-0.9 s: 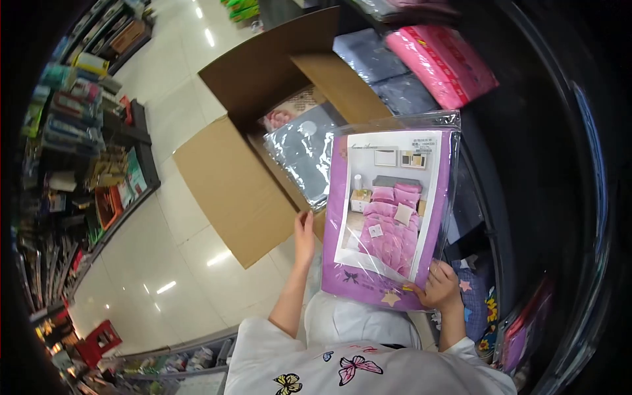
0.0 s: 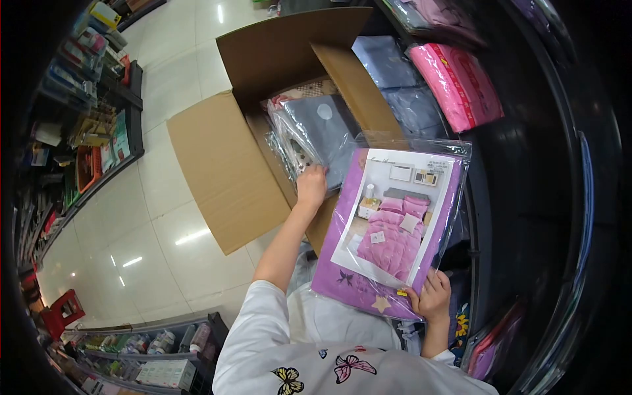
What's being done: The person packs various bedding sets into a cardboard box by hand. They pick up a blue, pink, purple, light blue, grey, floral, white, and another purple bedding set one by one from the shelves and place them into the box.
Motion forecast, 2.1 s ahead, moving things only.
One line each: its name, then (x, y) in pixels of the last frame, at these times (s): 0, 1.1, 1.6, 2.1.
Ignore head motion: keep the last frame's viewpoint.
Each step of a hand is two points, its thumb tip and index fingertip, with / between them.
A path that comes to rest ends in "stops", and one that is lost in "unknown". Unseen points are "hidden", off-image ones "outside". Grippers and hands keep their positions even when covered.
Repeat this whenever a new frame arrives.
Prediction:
grey bedding set in clear plastic: (323, 138) (316, 150) (330, 135) (332, 135)
left hand: (325, 171)/(320, 174) (312, 181)/(300, 176) (335, 175)/(327, 151) (333, 181)/(330, 152)

